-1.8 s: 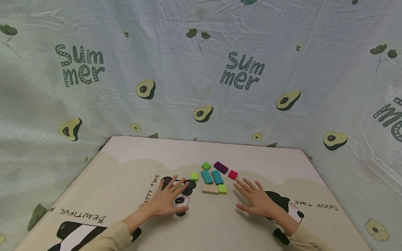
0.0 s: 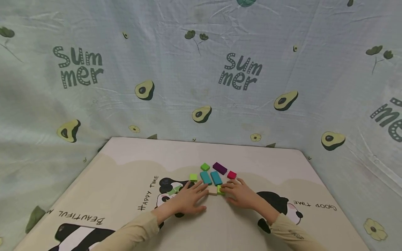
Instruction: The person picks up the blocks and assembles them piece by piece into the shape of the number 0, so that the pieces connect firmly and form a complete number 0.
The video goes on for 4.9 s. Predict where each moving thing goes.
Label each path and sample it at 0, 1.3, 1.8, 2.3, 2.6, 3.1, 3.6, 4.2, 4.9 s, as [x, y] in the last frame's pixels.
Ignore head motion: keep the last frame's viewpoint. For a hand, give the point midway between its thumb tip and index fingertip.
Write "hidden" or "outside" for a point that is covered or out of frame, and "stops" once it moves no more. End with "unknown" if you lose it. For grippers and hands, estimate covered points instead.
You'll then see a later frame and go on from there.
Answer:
plain wooden rectangular block: [211, 190] [212, 198] [213, 204] stops
lime green square block: [220, 190] [220, 190] [220, 190] [220, 190] [221, 190] [220, 191] [221, 192] [225, 198] [225, 203]
left hand: [205, 199] [209, 208] [210, 216] stops
right hand: [221, 195] [220, 194] [221, 194] [221, 193] [219, 192] [218, 193] [219, 194] [222, 200] [221, 205]

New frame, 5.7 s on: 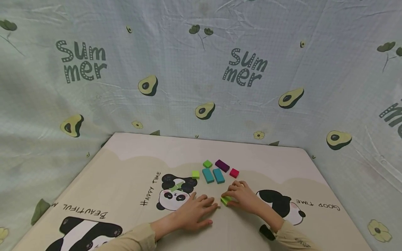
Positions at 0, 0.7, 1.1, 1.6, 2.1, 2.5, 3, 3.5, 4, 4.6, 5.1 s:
lime green square block: [196, 174] [196, 174] [196, 174] [196, 174] [196, 174] [196, 174] [196, 175] [196, 175] [196, 176] [196, 179] [196, 189]
left hand: [214, 213] [214, 214] [214, 214] [214, 212] [211, 205] [198, 188] [191, 176] [192, 178] [192, 179] [193, 180] [194, 190]

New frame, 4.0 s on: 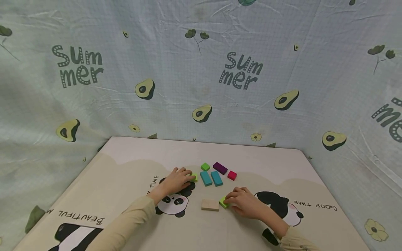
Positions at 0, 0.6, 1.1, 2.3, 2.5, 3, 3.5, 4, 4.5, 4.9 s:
lime green square block: [194, 178] [194, 182] [194, 192] [198, 200] stops
left hand: [190, 182] [191, 183] [192, 193] [195, 202] [194, 201] [194, 203] stops
right hand: [225, 206] [225, 206] [225, 205] [225, 206] [225, 206] [225, 207] [226, 205] [223, 191] [217, 180] [213, 177]

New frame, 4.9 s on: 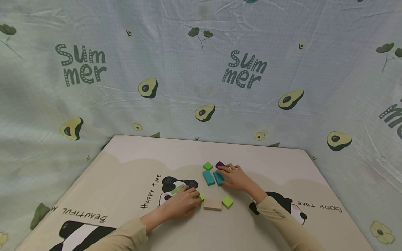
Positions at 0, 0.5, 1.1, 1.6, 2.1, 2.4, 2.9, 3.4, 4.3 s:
teal rectangular block: [219, 178] [219, 179] [220, 181] [222, 185] [227, 187] stops
right hand: [216, 177] [214, 179] [216, 181] [218, 186] [223, 189] [225, 190] [226, 190] stops

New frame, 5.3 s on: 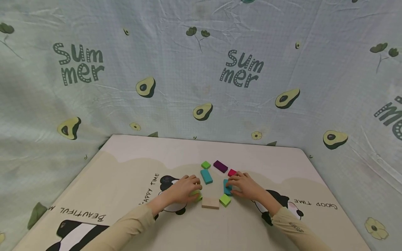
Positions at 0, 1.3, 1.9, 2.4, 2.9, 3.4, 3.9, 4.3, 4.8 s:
teal rectangular block: [206, 176] [207, 177] [206, 177] [202, 178] [196, 181] stops
left hand: [198, 193] [207, 179] [206, 180] [201, 181] [195, 183] [194, 185] stops

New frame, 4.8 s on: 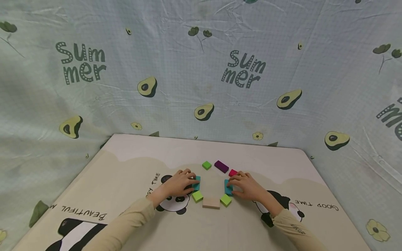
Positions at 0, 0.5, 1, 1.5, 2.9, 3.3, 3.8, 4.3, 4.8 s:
red square block: [233, 173] [233, 173] [233, 174] [231, 175] [224, 176] stops
right hand: [227, 190] [229, 183] [233, 176] [230, 176] [224, 177] [224, 177] [224, 178] [223, 182] [223, 182]

